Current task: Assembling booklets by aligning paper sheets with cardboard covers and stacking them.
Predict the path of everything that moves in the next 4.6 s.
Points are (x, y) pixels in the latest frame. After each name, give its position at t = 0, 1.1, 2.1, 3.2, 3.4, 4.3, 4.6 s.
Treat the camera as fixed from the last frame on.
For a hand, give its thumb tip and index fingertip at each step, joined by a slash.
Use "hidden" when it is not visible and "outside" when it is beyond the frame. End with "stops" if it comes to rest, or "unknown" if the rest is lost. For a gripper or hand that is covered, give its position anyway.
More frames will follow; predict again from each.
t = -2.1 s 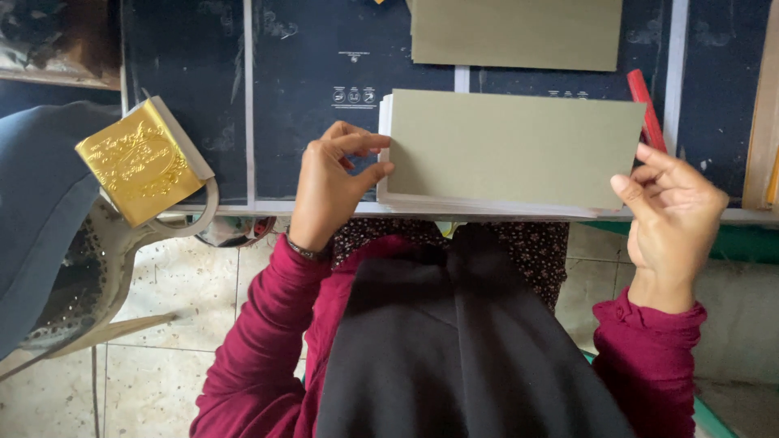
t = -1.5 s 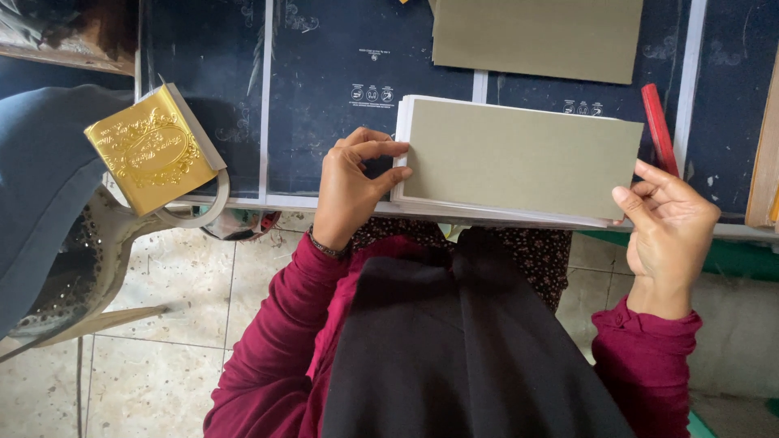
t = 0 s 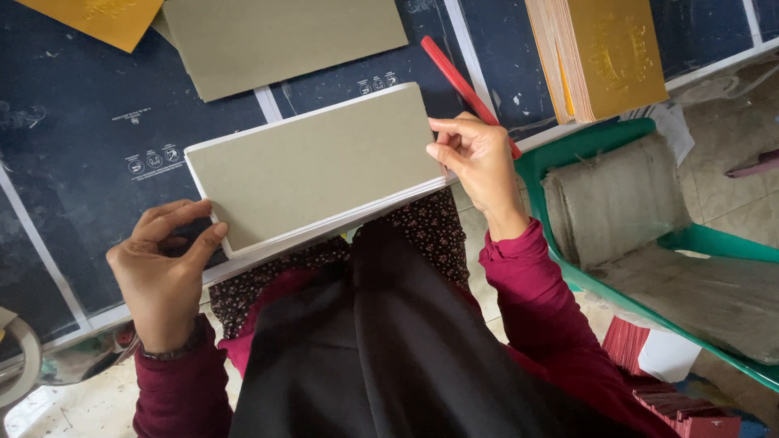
left hand: (223, 224)/(207, 208) (221, 225)/(204, 207) (189, 167)/(193, 161) (198, 172)/(196, 156) (198, 173)/(195, 157) (212, 168)/(191, 150) (133, 75)/(109, 49)
right hand: (427, 149)/(427, 124) (427, 147)/(429, 113) (437, 130)/(437, 124) (421, 134)/(433, 124) (420, 134)/(432, 125) (420, 141)/(431, 140) (444, 134)/(445, 126)

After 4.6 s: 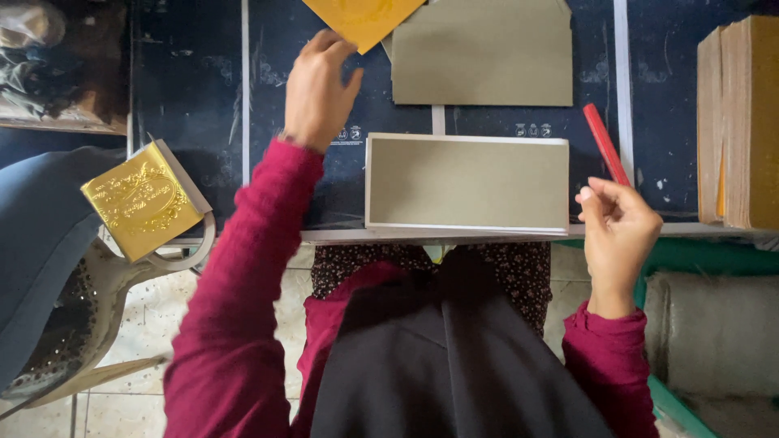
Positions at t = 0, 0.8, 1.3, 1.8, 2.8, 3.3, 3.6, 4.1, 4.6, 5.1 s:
grey-green cardboard cover: (482, 63) (482, 63) (482, 63) (482, 63) (482, 63) (482, 63) (482, 63) (481, 62) (506, 104) (475, 177)
gold embossed sheet with white back: (363, 18) outside (308, 23) (289, 67) (477, 180) (470, 185) (470, 185) (470, 185) (470, 185) hidden
gold embossed sheet with white back: hidden hidden hidden (291, 158) (285, 105) stops
left hand: (359, 69)/(354, 47) (334, 39)/(335, 41) (257, 95)/(249, 103) (219, 133)/(213, 124) (361, 105)/(382, 107) (382, 145)/(381, 133) (387, 102)/(386, 108) (387, 74)/(384, 71) (387, 136)/(384, 128) (372, 199)/(371, 169)
right hand: (587, 189)/(590, 183) (579, 188)/(580, 178) (567, 195)/(563, 182) (329, 193)/(309, 186) (587, 192)/(593, 180) (565, 179)/(578, 151) (593, 136)/(585, 123) (565, 82)/(573, 77) (610, 127)/(646, 105) (569, 194)/(585, 170)

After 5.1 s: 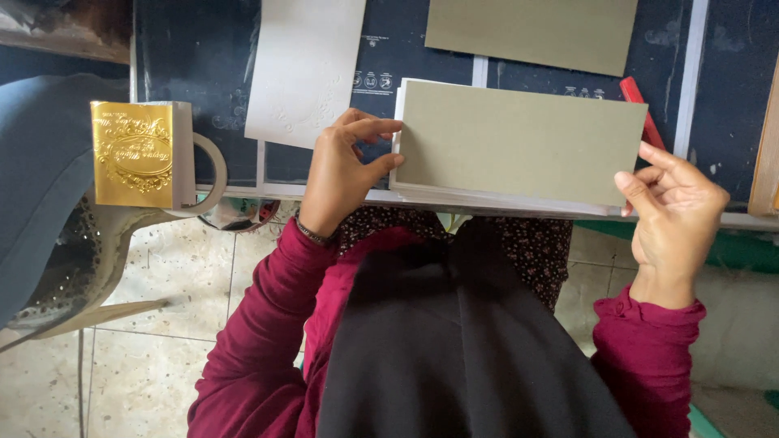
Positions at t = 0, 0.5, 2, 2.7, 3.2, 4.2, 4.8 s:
grey-green cardboard cover: (520, 144) (514, 145) (505, 149) (511, 145) (511, 145) hidden hidden
grey-green cardboard cover: (531, 27) (531, 27) (531, 27) (531, 27) (531, 27) (531, 27) (532, 9)
gold embossed sheet with white back: (304, 63) (304, 63) (304, 63) (333, 50) (396, 16) (533, 142) (523, 148)
left hand: (402, 159)/(404, 124) (404, 159)/(405, 129) (402, 160)/(405, 137) (372, 12)/outside (429, 53)/outside (437, 199)/(468, 61) (442, 16)/(420, 29)
right hand: (617, 172)/(639, 147) (612, 173)/(631, 148) (601, 177)/(605, 149) (631, 171)/(636, 161) (639, 167)/(630, 149) (631, 140)/(642, 125) (619, 47)/(623, 45)

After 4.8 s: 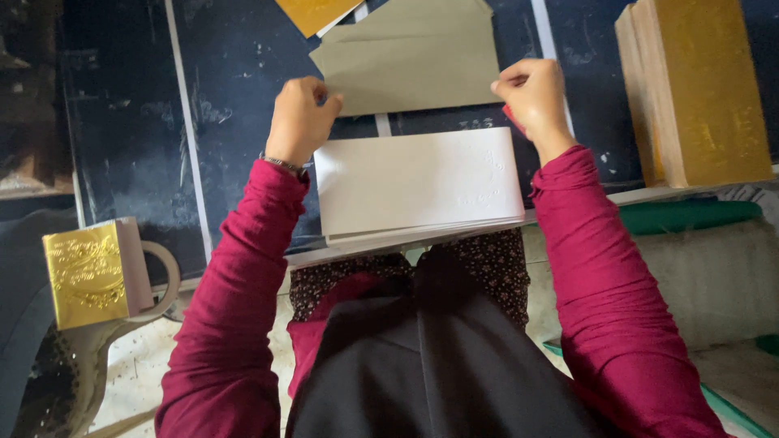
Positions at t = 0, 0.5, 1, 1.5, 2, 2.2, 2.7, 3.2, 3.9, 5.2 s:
grey-green cardboard cover: (411, 73) (432, 127) (422, 182) (420, 182) (408, 188) (407, 190) (406, 191) (414, 189) stops
gold embossed sheet with white back: (316, 13) (316, 13) (316, 13) (316, 13) (316, 13) (316, 13) (316, 13) (316, 13) (328, 4) outside
left hand: (338, 96)/(322, 110) (323, 162)/(317, 139) (325, 215)/(319, 193) (322, 215)/(320, 196) (326, 219)/(318, 200) (325, 221)/(316, 202) (323, 222)/(317, 205) (324, 224)/(328, 165) (306, 36)/(308, 34) outside
right hand: (494, 83)/(497, 81) (538, 142)/(553, 117) (516, 190)/(528, 162) (511, 187)/(526, 161) (511, 192)/(515, 168) (509, 193)/(513, 170) (509, 194)/(511, 172) (514, 191)/(506, 167) (530, 173)/(533, 168) (278, 224)/(278, 237)

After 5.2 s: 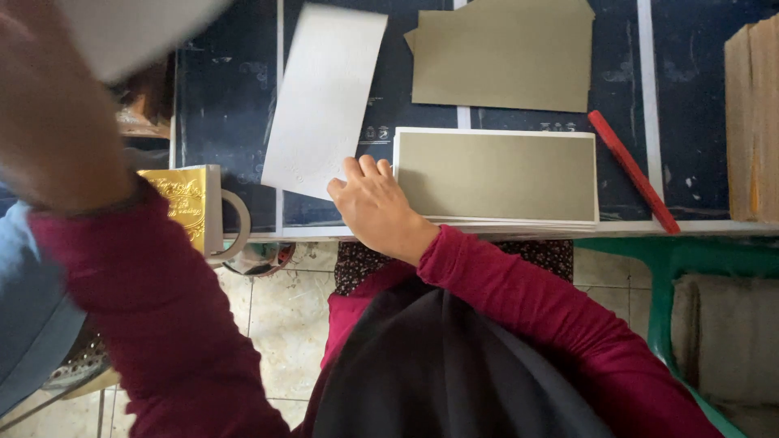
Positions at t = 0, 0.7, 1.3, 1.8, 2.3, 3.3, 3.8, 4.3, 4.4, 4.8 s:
grey-green cardboard cover: (502, 61) (502, 61) (502, 61) (502, 61) (502, 61) (498, 65) (516, 72) (541, 130) (514, 165) (501, 173)
gold embossed sheet with white back: (140, 30) (606, 154) (629, 189) (542, 163) (529, 174) (506, 181) (506, 181) (506, 181) hidden hidden
left hand: (42, 71)/(15, 21) (434, 77)/(434, 85) (459, 82)/(456, 80) (399, 108)/(406, 106) (397, 127)/(401, 128) (413, 81)/(410, 76) (439, 68)/(433, 58) (415, 162)/(407, 145) (407, 188)/(403, 168) (401, 196)/(398, 182)
right hand: (353, 189)/(351, 202) (588, 169)/(609, 123) (583, 191)/(560, 150) (612, 169)/(625, 164) (591, 176)/(608, 164) (579, 96)/(576, 94) (601, 87)/(598, 85) (652, 155)/(672, 142) (615, 178)/(640, 151) (594, 182)/(613, 159)

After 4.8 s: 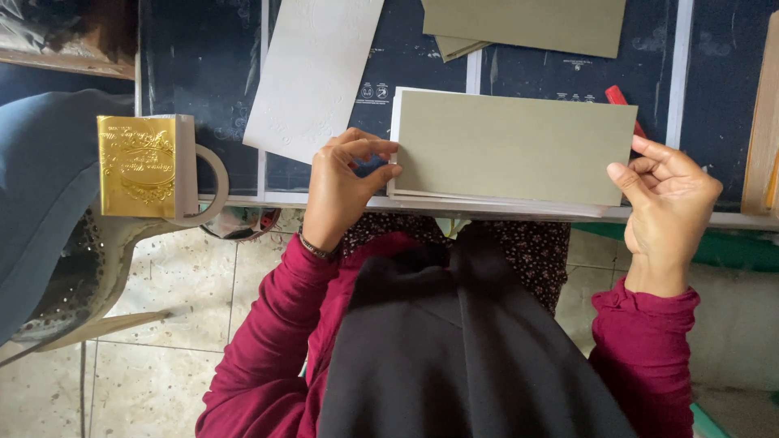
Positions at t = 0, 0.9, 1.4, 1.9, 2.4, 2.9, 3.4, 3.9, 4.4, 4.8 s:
grey-green cardboard cover: (523, 23) (523, 23) (523, 23) (523, 23) (523, 23) (523, 23) (523, 23) (523, 23) outside (551, 58)
gold embossed sheet with white back: (314, 68) (314, 68) (314, 68) (314, 68) (321, 54) (343, 63) (514, 151) (516, 151) (508, 152) (508, 152)
left hand: (401, 166)/(399, 150) (396, 170)/(394, 153) (396, 173)/(394, 154) (399, 176)/(408, 152) (362, 111)/(279, 38) (355, 109)/(298, 23) (449, 209)/(516, 104) (449, 134)/(469, 56) (432, 16)/(424, 13) (425, 90)/(417, 52)
right hand: (610, 164)/(635, 140) (603, 167)/(620, 140) (599, 169)/(616, 144) (600, 172)/(604, 148) (647, 156)/(666, 145) (604, 171)/(586, 150) (612, 176)/(641, 147) (617, 164)/(617, 156) (609, 37)/(612, 42) (646, 121)/(693, 74)

